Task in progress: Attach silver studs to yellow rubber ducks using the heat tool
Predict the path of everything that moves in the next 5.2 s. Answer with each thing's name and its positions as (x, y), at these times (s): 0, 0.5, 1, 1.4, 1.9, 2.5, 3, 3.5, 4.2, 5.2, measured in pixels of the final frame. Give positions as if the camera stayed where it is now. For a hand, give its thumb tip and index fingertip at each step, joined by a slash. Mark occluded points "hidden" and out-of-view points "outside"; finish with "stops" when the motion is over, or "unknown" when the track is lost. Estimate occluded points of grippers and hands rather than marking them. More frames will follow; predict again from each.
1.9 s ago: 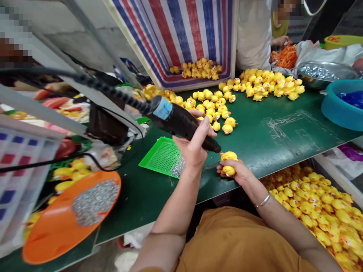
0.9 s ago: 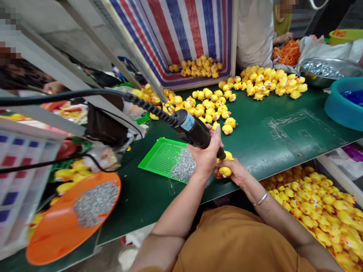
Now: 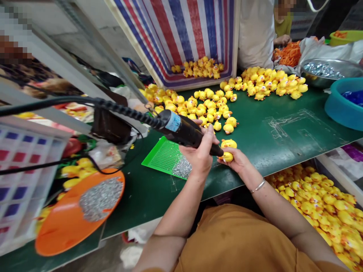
black electric screwdriver: (187, 132) (195, 132) (194, 133) (193, 139) (192, 137) (192, 133) (165, 105) (175, 111) stops
pair of yellow toy ducks: (230, 125) (230, 125) (230, 125) (230, 125) (230, 125) (230, 125) (230, 125) (226, 126) (221, 159) (215, 157)
left hand: (215, 126)/(202, 123) (221, 130)/(210, 130) (219, 129)/(207, 126) (222, 133)/(208, 135) (220, 133)/(206, 130) (213, 130)/(200, 128) (183, 100)/(172, 105) (194, 129)/(186, 122) (194, 160)/(195, 162) (208, 159)/(210, 160)
right hand: (220, 150)/(222, 148) (218, 152)/(221, 147) (219, 153)/(222, 147) (220, 153)/(222, 149) (217, 153)/(221, 149) (218, 149)/(221, 145) (288, 156)/(295, 153) (224, 128)/(233, 125) (218, 158)/(216, 154) (214, 173)/(216, 151)

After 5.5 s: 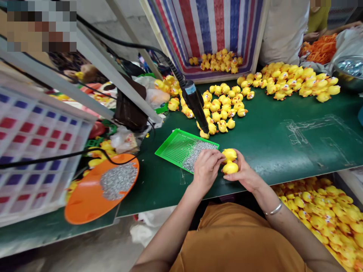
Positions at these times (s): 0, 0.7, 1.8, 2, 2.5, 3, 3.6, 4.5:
black electric screwdriver: (196, 106) (196, 106) (196, 106) (196, 106) (196, 106) (193, 105) (212, 111) (219, 121)
pair of yellow toy ducks: (230, 161) (230, 162) (239, 159) (239, 159) (241, 160) (243, 163) (240, 160) (239, 160)
left hand: (222, 157)/(224, 157) (212, 156)/(212, 156) (227, 163)/(229, 164) (233, 167)/(232, 167) (234, 167)/(230, 165) (207, 119)/(196, 112) (238, 110)/(227, 109) (246, 123)/(235, 124)
right hand: (224, 178)/(230, 150) (229, 176)/(227, 155) (232, 156)/(231, 150) (232, 157)/(231, 151) (231, 160)/(234, 151) (233, 162)/(233, 155) (228, 157)/(231, 156) (227, 160)/(225, 159)

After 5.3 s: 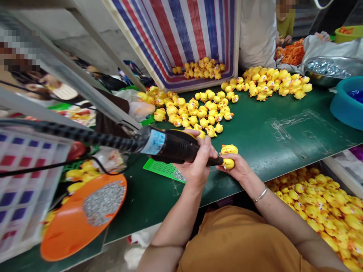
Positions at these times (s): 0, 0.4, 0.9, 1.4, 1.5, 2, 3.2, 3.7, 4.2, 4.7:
black electric screwdriver: (176, 147) (194, 149) (203, 140) (176, 106) (173, 107) (171, 120) stops
pair of yellow toy ducks: (229, 156) (229, 157) (227, 159) (319, 186) hidden hidden hidden hidden hidden hidden
pair of yellow toy ducks: (215, 130) (215, 130) (215, 130) (215, 130) (215, 130) (221, 137) (219, 168) (218, 167) (217, 168) (221, 160)
left hand: (212, 139)/(199, 135) (222, 141)/(210, 142) (225, 143)/(213, 137) (193, 111)/(173, 105) (196, 117)/(180, 105) (221, 146)/(223, 134) (193, 159)/(192, 161) (218, 164)/(220, 164) (218, 164)/(219, 163) (196, 164)/(197, 167)
right hand: (221, 156)/(222, 154) (220, 157)/(221, 153) (219, 158)/(220, 153) (318, 192)/(313, 174) (326, 192)/(322, 176) (234, 151)/(227, 134) (219, 171)/(216, 160) (215, 181)/(216, 164) (213, 182)/(214, 166) (219, 169)/(221, 160)

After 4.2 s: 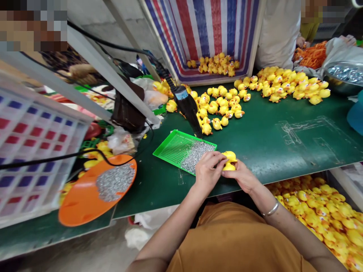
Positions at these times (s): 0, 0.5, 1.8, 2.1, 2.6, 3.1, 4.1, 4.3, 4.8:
black electric screwdriver: (188, 110) (188, 110) (188, 110) (188, 110) (188, 110) (188, 110) (156, 116) (170, 124) (195, 135)
pair of yellow toy ducks: (229, 161) (234, 154) (232, 158) (231, 157) (233, 157) (231, 160) (209, 153) (224, 159) (234, 168)
left hand: (226, 159)/(227, 159) (202, 157)/(203, 160) (202, 158)/(202, 159) (205, 157)/(207, 156) (226, 165)/(228, 167) (206, 139)/(198, 135) (184, 127)/(171, 117) (199, 134)/(181, 115) (225, 130)/(214, 125)
right hand: (220, 176)/(222, 161) (226, 164)/(228, 156) (226, 165)/(227, 157) (225, 168)/(226, 157) (227, 173)/(227, 158) (228, 165)/(227, 156) (204, 153)/(205, 148) (216, 159)/(218, 156) (223, 167)/(225, 165)

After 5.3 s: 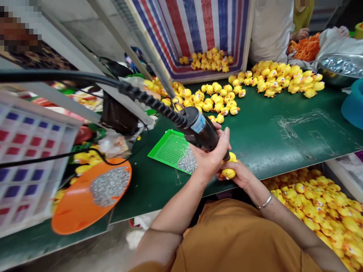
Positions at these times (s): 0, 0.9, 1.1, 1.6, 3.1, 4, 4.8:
black electric screwdriver: (203, 132) (174, 136) (175, 141) (191, 140) (161, 91) (180, 106) (180, 106)
pair of yellow toy ducks: (229, 166) (230, 158) (231, 157) (231, 155) (321, 180) hidden hidden
pair of yellow toy ducks: hidden (215, 119) (215, 119) (215, 119) (215, 119) (230, 140) (223, 161)
left hand: (232, 129)/(220, 129) (208, 125)/(196, 122) (210, 131)/(197, 129) (223, 134)/(210, 130) (180, 89)/(170, 94) (201, 127)/(192, 121) (196, 154)/(196, 155)

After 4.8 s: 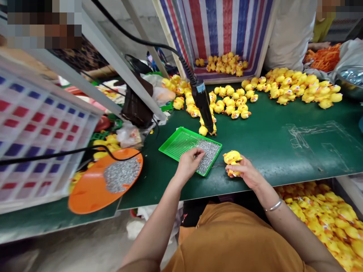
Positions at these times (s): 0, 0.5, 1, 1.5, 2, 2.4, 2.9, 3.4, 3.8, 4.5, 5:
pair of yellow toy ducks: (233, 163) (232, 165) (233, 163) (232, 162) (232, 163) (233, 163) (239, 158) (239, 154) (238, 156) stops
left hand: (205, 154)/(204, 155) (210, 157)/(207, 156) (206, 154)/(205, 154) (225, 160)/(225, 161) (227, 160)/(229, 159) (228, 160)/(228, 158) (207, 157)/(207, 160) (209, 155)/(209, 158) (208, 156)/(210, 156) (218, 156)/(218, 157) (233, 165)/(234, 167)
right hand: (227, 167)/(225, 156) (226, 169)/(225, 157) (227, 172)/(226, 158) (223, 174)/(227, 156) (221, 175)/(227, 156) (222, 175)/(228, 156) (230, 168)/(231, 152) (232, 162)/(232, 146) (231, 163)/(231, 149) (230, 168)/(231, 148) (230, 174)/(232, 151)

